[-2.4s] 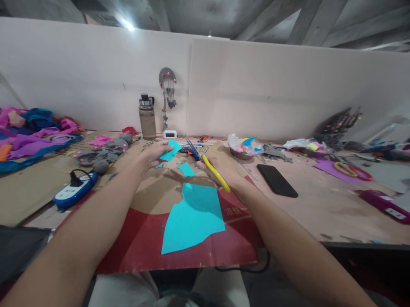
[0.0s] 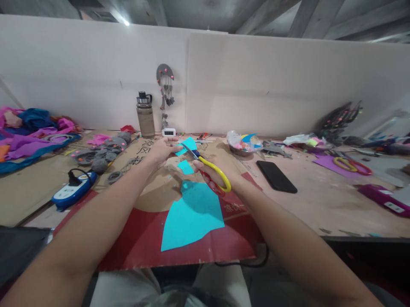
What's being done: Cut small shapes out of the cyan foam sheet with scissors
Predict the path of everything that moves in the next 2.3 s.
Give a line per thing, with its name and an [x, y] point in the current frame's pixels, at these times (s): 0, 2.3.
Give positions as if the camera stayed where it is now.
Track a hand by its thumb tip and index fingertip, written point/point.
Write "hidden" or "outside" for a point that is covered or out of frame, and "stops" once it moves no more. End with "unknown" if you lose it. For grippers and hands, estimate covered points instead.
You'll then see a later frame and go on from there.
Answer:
yellow-handled scissors: [204, 162] [216, 149]
left hand: [184, 148]/[178, 140] [196, 144]/[189, 146]
right hand: [192, 160]/[196, 171] [198, 151]/[203, 148]

